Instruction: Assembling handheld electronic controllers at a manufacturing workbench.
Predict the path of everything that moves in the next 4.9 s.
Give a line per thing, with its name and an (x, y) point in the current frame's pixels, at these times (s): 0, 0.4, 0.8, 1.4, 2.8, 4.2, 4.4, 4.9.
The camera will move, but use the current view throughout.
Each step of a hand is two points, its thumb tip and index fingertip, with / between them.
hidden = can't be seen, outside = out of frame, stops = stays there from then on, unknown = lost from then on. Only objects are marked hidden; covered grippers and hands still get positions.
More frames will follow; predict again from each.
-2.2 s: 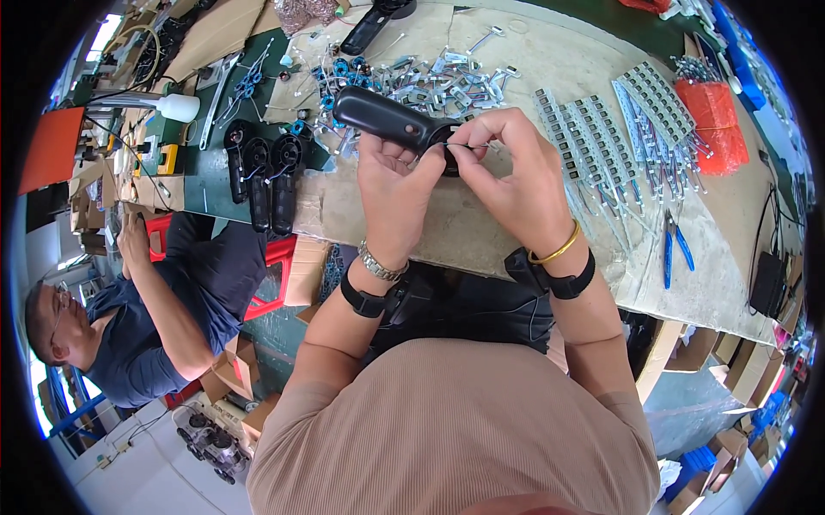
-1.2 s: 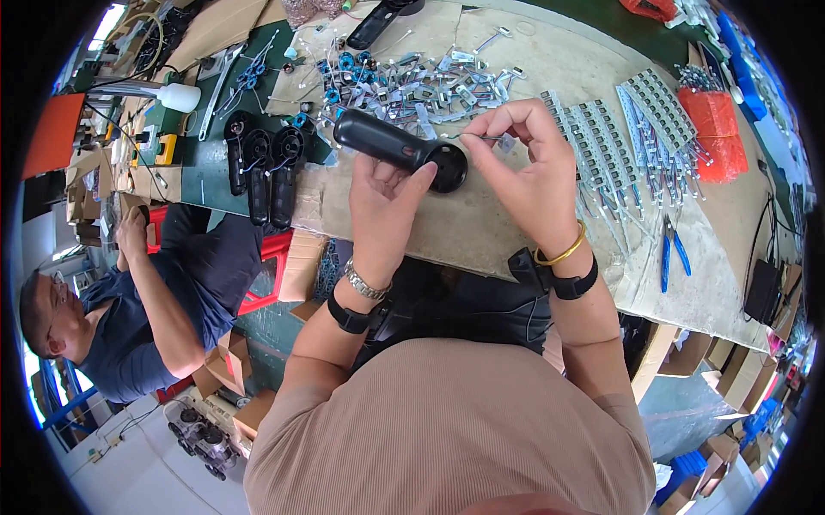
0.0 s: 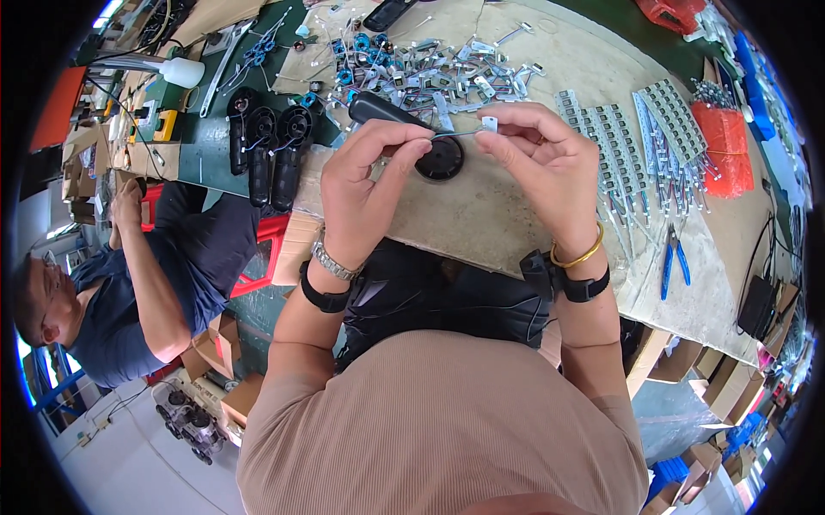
black plastic handheld housing: (397, 118) (397, 118) (417, 137) (417, 179) (424, 216) (440, 262) stops
small circuit board with wire: (487, 125) (468, 153) (493, 120) (507, 180) (453, 247) (474, 208) (474, 207) hidden
left hand: (423, 147)/(424, 134) (427, 178)/(445, 154) (409, 157)/(434, 116) (423, 202)/(411, 158) (431, 234)/(422, 192) (457, 242)/(466, 211) stops
right hand: (484, 142)/(485, 109) (478, 160)/(473, 143) (494, 135)/(494, 108) (514, 183)/(517, 166) (472, 243)/(459, 243) (484, 212)/(481, 203) (484, 210)/(478, 205) unknown

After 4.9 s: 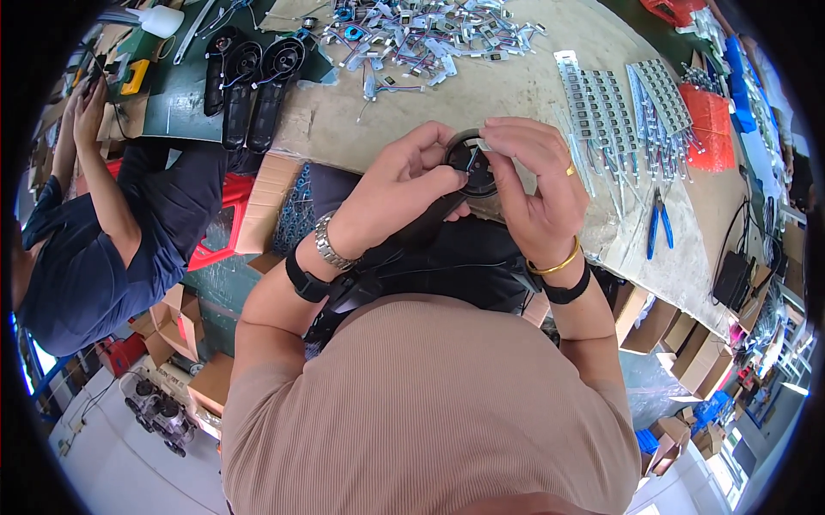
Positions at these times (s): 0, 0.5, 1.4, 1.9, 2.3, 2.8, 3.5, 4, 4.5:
black plastic handheld housing: (445, 200) (446, 201) (444, 200) (446, 195) (438, 180) (430, 183) (435, 154) (432, 148) (169, 107)
small circuit board with wire: hidden hidden (469, 176) (478, 159) (472, 158) (460, 160) (462, 156) (465, 138) hidden
left hand: (461, 173)/(465, 152) (463, 173)/(468, 153) (455, 171)/(461, 144) (459, 173)/(465, 130) (456, 174)/(459, 129) (446, 167)/(449, 120) (443, 169)/(446, 118) (438, 173)/(431, 105) (185, 107)/(165, 99)

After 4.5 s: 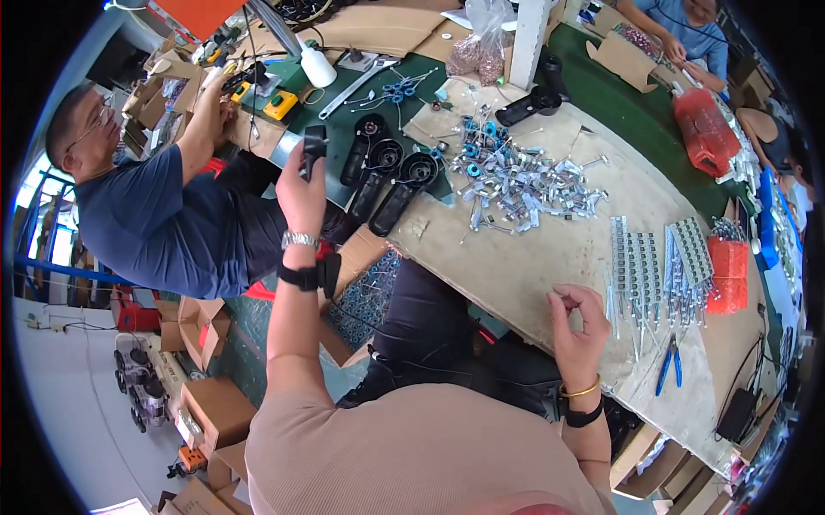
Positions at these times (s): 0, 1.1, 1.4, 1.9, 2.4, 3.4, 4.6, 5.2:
black plastic handheld housing: (312, 152) (335, 144) stops
left hand: (323, 160)/(309, 143) (188, 160)/(183, 148) (243, 178)/(241, 165) (505, 231)/(514, 207) (498, 214)/(501, 207) (548, 278)/(538, 276) (543, 275)/(537, 274) (532, 286)/(524, 283)
right hand: (555, 298)/(561, 292) (717, 404)/(720, 400) (673, 329)/(677, 323) (628, 272)/(634, 263) (703, 338)/(703, 340) (560, 395)/(571, 388) (582, 354)/(595, 355) (566, 398)/(576, 394)

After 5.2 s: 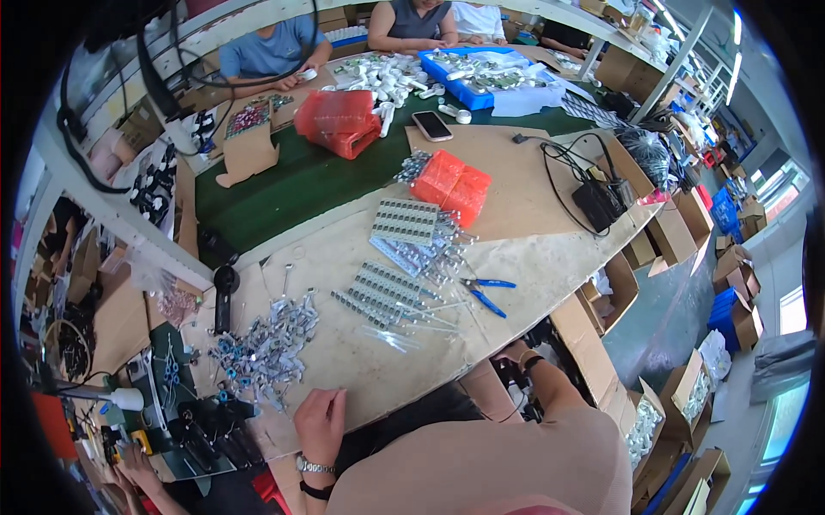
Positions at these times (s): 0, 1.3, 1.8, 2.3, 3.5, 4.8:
black plastic handheld housing: hidden (253, 375) (246, 322) (260, 313) stops
pair of black plastic housings: hidden (281, 370) (298, 273) (282, 285) (289, 279) (289, 279)
left hand: (343, 393)/(339, 396) (275, 374)/(241, 354) (263, 329)/(244, 320) (288, 318)/(250, 310) (311, 395)/(304, 381) (347, 383)/(344, 375)
right hand: (494, 358)/(498, 343) (249, 365)/(246, 356) (277, 287)/(272, 242) (299, 301)/(272, 252) (518, 334)/(514, 317) unknown

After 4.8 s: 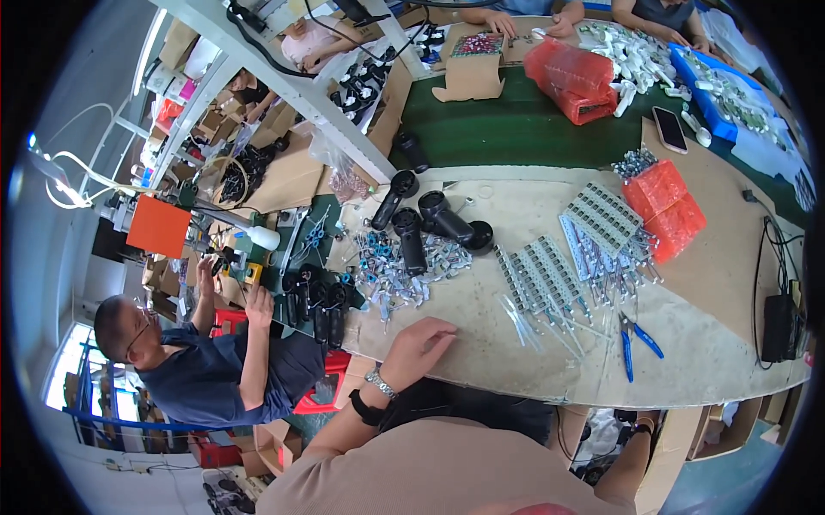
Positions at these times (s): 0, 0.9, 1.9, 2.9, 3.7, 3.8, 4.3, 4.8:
black plastic handheld housing: hidden hidden hidden (461, 265) (445, 278) stops
black plastic handheld housing: hidden hidden (634, 414) (530, 270) (495, 288) (498, 294) (405, 331) (379, 324)
left hand: (450, 339)/(454, 330) (442, 336)/(442, 327) (439, 334)/(440, 325) (398, 340)/(400, 332) (417, 328)/(419, 320) (416, 330)/(418, 322) (396, 329)/(412, 336) (370, 318)/(382, 313)

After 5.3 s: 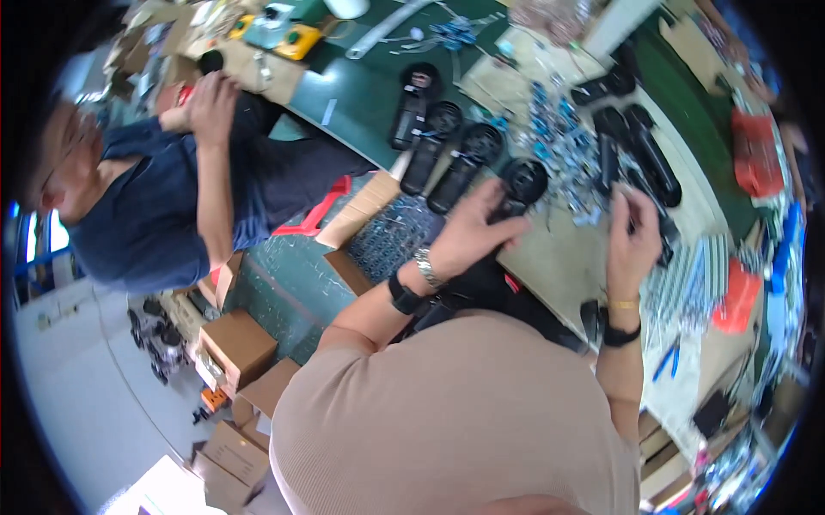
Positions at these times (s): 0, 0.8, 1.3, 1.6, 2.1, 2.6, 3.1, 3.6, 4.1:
black plastic handheld housing: (516, 198) (519, 195) (522, 202) (535, 215) (541, 215) (549, 219) (541, 204) (573, 260) (586, 244)
small circuit board with wire: (617, 189) (572, 252) (586, 248) (583, 248) (602, 243) (592, 240) (620, 243) (617, 235) (657, 237)
left hand: (527, 224)/(520, 191) (540, 218)/(523, 185) (540, 230)/(530, 193) (541, 242)/(533, 193) (554, 246)/(548, 199) (547, 244)/(555, 188) (546, 246)/(549, 187) (562, 283)/(580, 219) (578, 273)/(590, 209)
right hand: (610, 199)/(611, 193) (557, 252)/(561, 233) (571, 252)/(574, 235) (576, 251)/(584, 233) (591, 248)/(601, 231) (581, 248)/(591, 232) (604, 245)/(614, 238) (608, 232)/(619, 227) (648, 230)/(654, 230)

